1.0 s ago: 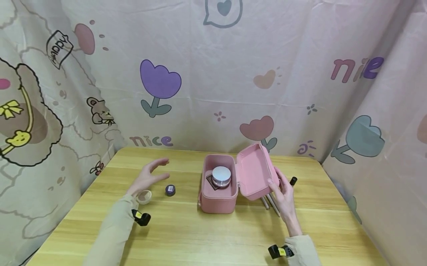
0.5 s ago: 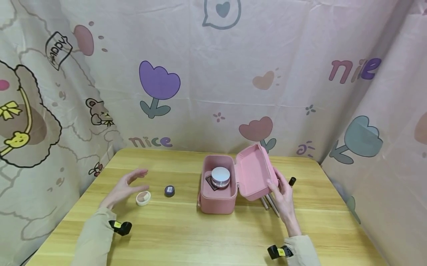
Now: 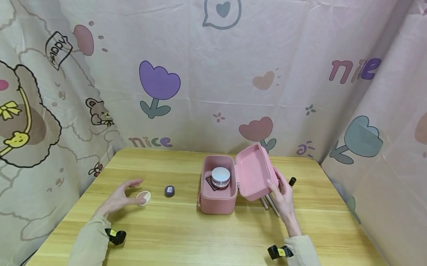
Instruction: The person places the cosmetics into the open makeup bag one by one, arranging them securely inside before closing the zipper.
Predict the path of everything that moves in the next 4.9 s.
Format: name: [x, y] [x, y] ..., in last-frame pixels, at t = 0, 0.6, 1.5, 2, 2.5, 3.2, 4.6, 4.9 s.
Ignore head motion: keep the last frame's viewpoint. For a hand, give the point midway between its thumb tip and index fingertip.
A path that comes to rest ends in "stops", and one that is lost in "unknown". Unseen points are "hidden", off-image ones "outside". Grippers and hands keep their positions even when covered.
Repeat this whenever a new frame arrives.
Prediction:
round cream concealer compact: [143, 197] [143, 197] [144, 194] [147, 188] [152, 183] [169, 177] [204, 165] [210, 167]
left hand: [137, 193] [136, 200] [138, 197] [141, 191] [146, 185] [164, 180] [201, 167] [207, 169]

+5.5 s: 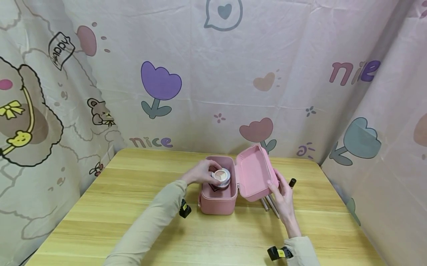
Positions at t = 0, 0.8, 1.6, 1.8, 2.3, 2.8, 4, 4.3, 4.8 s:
round cream concealer compact: [220, 176] [226, 182] [226, 191] [226, 191] stops
left hand: [216, 179] [223, 187] [224, 183] [223, 183] [220, 190] [219, 184] [188, 176] [178, 182] [168, 191]

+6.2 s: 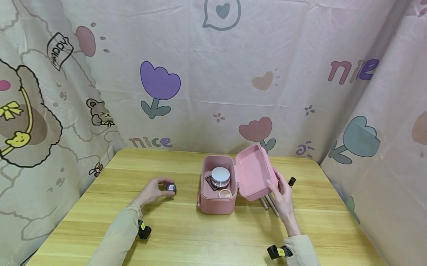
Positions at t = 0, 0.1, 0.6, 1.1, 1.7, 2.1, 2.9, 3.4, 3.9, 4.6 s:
small dark purple jar: [171, 188] [172, 188] [176, 184] [181, 180] [191, 175] [201, 172] [219, 177] [224, 181] [225, 189] [224, 189]
left hand: [169, 191] [169, 190] [173, 186] [179, 181] [189, 176] [200, 173] [218, 179] [222, 184] [223, 183] [219, 180]

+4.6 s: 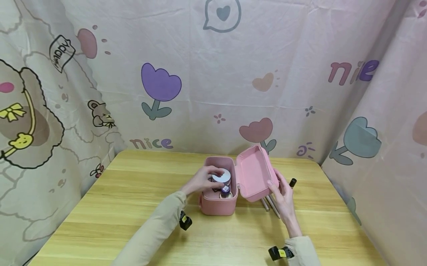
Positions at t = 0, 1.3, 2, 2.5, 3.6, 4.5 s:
left hand: [220, 181] [197, 170] [198, 170] [199, 170] [196, 172] [196, 172]
right hand: [268, 176] [269, 176] [268, 178] [258, 187] [236, 207] [230, 201]

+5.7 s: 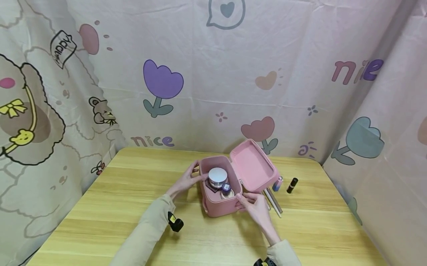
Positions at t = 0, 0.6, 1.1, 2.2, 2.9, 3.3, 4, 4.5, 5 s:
round cream concealer compact: [228, 195] [230, 193] [231, 192] [232, 188] [233, 185] stops
small dark purple jar: [226, 189] [228, 188] [229, 187] [229, 184] [230, 182] stops
left hand: [196, 169] [197, 172] [197, 174] [197, 178] [197, 179] [197, 179] [198, 180] stops
right hand: [233, 196] [239, 194] [241, 194] [245, 189] [247, 186] [248, 184] [250, 181] [252, 179] [251, 183]

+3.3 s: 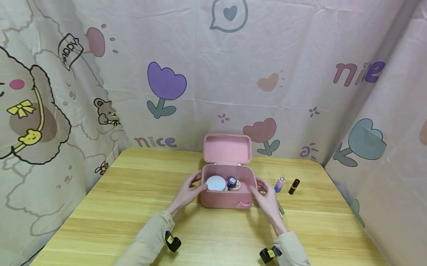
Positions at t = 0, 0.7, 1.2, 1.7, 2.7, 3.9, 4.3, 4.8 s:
round cream concealer compact: [234, 185] [234, 184] [234, 184] [234, 184] [231, 180] [226, 179] [225, 180] [222, 179]
small dark purple jar: [232, 182] [232, 181] [232, 181] [232, 181] [231, 178] [227, 178] [226, 177] [224, 178]
left hand: [200, 179] [200, 180] [201, 181] [203, 182] [188, 167] [182, 156] [182, 161] [181, 167]

